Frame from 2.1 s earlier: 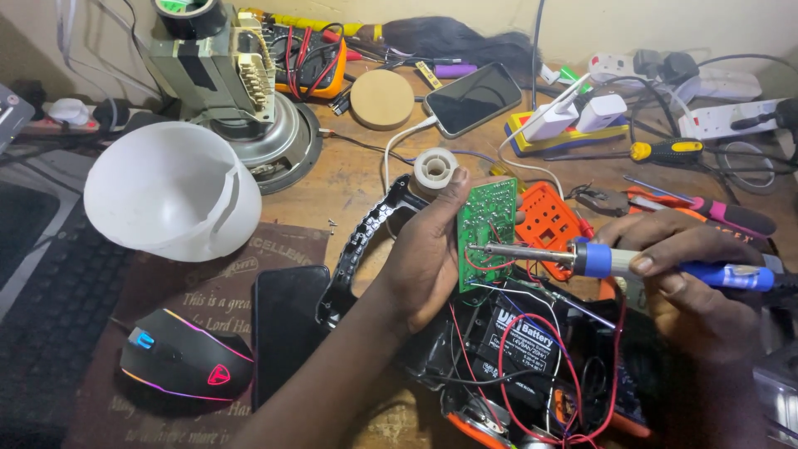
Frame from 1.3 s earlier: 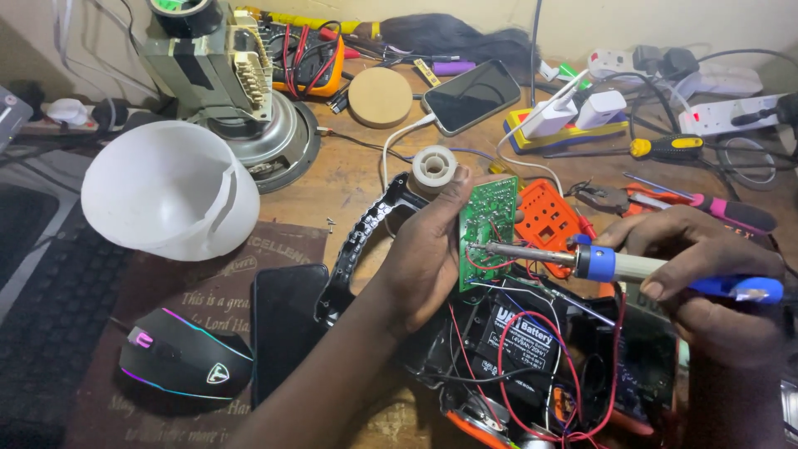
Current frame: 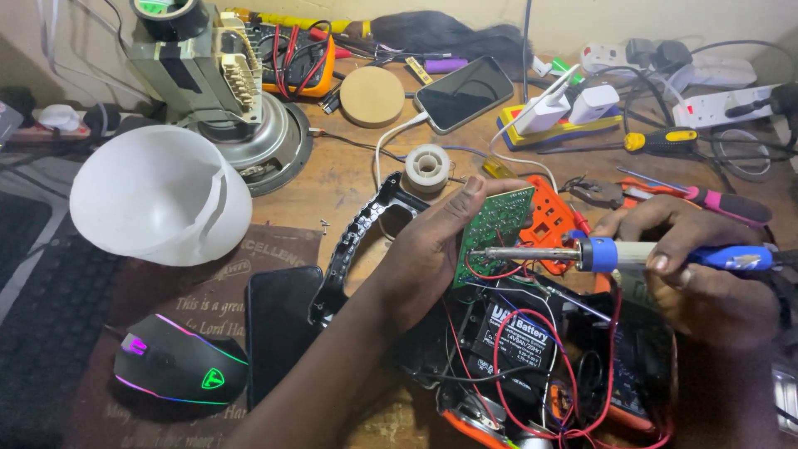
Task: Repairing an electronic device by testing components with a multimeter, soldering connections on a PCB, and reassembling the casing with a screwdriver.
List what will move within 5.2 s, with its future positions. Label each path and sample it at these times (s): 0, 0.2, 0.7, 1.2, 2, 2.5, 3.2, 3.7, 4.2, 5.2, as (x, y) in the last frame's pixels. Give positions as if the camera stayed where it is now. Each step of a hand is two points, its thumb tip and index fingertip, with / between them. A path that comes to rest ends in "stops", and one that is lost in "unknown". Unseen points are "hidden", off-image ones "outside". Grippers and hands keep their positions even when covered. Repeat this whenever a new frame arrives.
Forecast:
left hand: (475, 183)/(527, 183) (476, 186)/(527, 184) (474, 179)/(530, 181) (465, 172)/(525, 180) (454, 174)/(506, 177) (451, 174)/(503, 177) (451, 172)/(500, 177) (450, 168)/(501, 177) (457, 175)/(506, 180) (452, 171)/(504, 179)
right hand: (679, 274)/(659, 272) (683, 272)/(662, 272) (678, 276)/(660, 271) (676, 265)/(657, 255) (669, 272)/(654, 264) (667, 272)/(652, 264) (673, 274)/(651, 267) (691, 278)/(663, 263) (684, 277)/(658, 269) (681, 273)/(655, 263)

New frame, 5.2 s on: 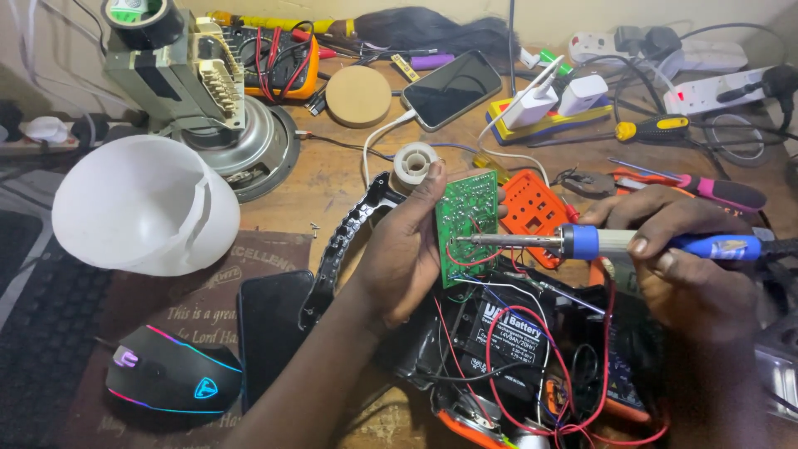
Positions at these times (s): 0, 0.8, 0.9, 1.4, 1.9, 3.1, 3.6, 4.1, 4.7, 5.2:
right hand: (666, 264)/(640, 254) (672, 260)/(645, 251) (669, 260)/(643, 249) (668, 261)/(645, 251) (664, 272)/(641, 258) (664, 263)/(641, 252) (668, 259)/(644, 246) (669, 251)/(645, 235) stops

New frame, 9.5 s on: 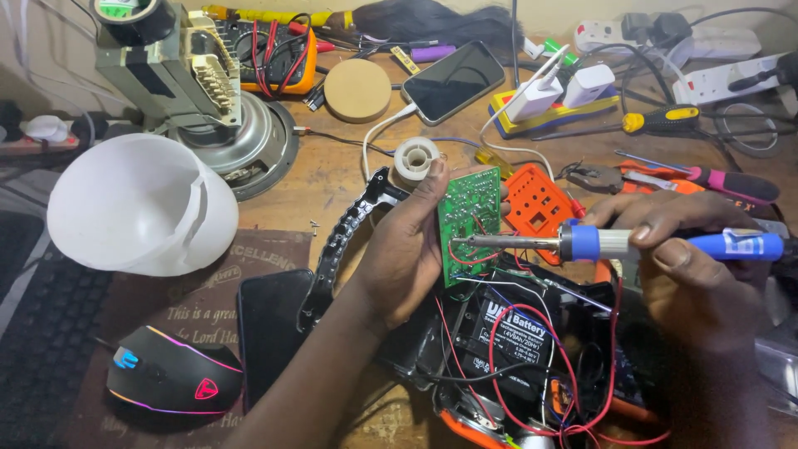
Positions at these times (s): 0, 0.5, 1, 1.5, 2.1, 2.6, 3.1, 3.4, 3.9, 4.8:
green and yellow circuit board: (470, 226) (469, 226) (469, 227) (466, 226) (457, 233) (460, 235) (460, 235) (458, 234) (455, 233) (451, 239)
blue-handled soldering iron: (608, 243) (609, 248) (615, 245) (620, 243) (698, 210) (695, 216) (692, 221) (690, 220) (688, 222) (679, 220)
left hand: (435, 167)/(490, 170) (434, 168)/(490, 170) (436, 166)/(492, 169) (431, 164)/(485, 172) (421, 213)/(460, 205) (441, 241)/(458, 217) (447, 218)/(464, 209) (456, 239)/(467, 232) (449, 232)/(450, 231) (424, 192)/(423, 197)
right hand: (669, 259)/(647, 243) (674, 272)/(644, 251) (680, 269)/(654, 247) (683, 263)/(657, 247) (766, 219)/(750, 207) (771, 222)/(754, 216) (764, 226)/(739, 219) (763, 225)/(734, 219) (767, 227)/(736, 217) (751, 224)/(737, 220)

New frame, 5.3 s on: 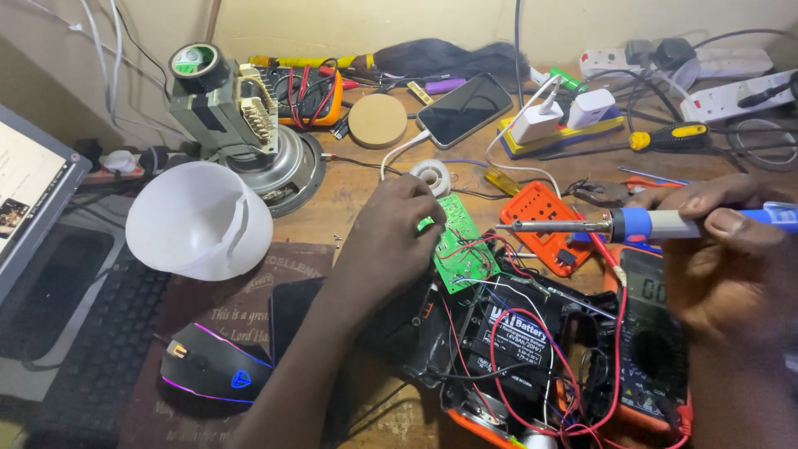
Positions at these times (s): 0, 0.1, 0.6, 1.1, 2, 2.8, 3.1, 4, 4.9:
green and yellow circuit board: (459, 242) (459, 242) (459, 242) (459, 242) (459, 242) (459, 242) (459, 242) (473, 235) (496, 229)
blue-handled soldering iron: (657, 224) (658, 224) (661, 224) (664, 224) (724, 197) outside outside outside outside
left hand: (437, 225)/(442, 226) (438, 229)/(438, 231) (441, 244)/(439, 243) (416, 198)/(414, 202) (485, 218)/(484, 196) (458, 221)/(461, 202) (453, 225)/(460, 198) (457, 224)/(468, 184) (478, 212)/(489, 193)
right hand: (719, 223)/(703, 220) (719, 223)/(706, 217) (724, 222)/(704, 217) (727, 222)/(712, 220) (778, 197)/(770, 188) outside outside outside (526, 226)/(528, 193)

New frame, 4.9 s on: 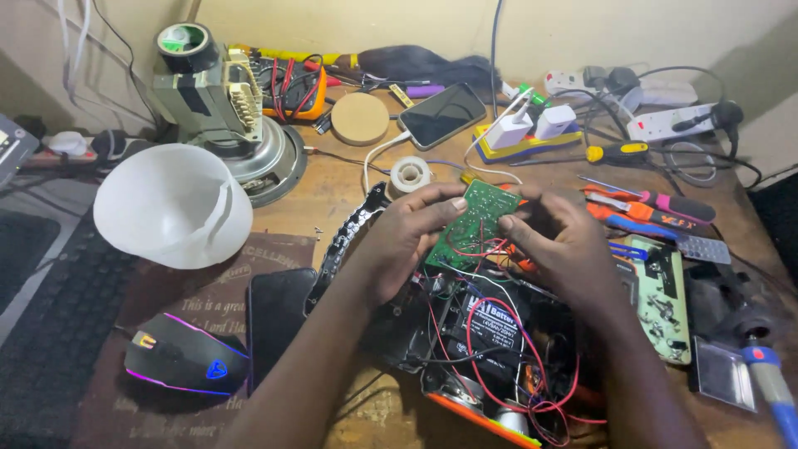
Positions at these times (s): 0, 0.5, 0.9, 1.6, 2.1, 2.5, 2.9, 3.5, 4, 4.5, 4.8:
green and yellow circuit board: (474, 227) (491, 216) (503, 239) (484, 236) (484, 227) (492, 213) (492, 220) (503, 223) stops
left hand: (462, 209)/(471, 192) (472, 200)/(492, 197) (500, 249)/(500, 205) (472, 237)/(488, 180) (476, 219)/(478, 190) (483, 228)/(482, 185) (487, 250)/(484, 190) (477, 248)/(486, 187) (473, 236)/(487, 198) (492, 235)/(480, 222) (482, 225)/(485, 222)
right hand: (503, 223)/(504, 195) (527, 212)/(532, 189) (532, 208)/(527, 183) (533, 222)/(526, 194) (534, 227)/(518, 182) (525, 222)/(518, 173) (519, 212)/(522, 180) (518, 222)/(518, 196) (512, 217)/(511, 200) (514, 220)/(509, 195) (514, 214)/(510, 191)

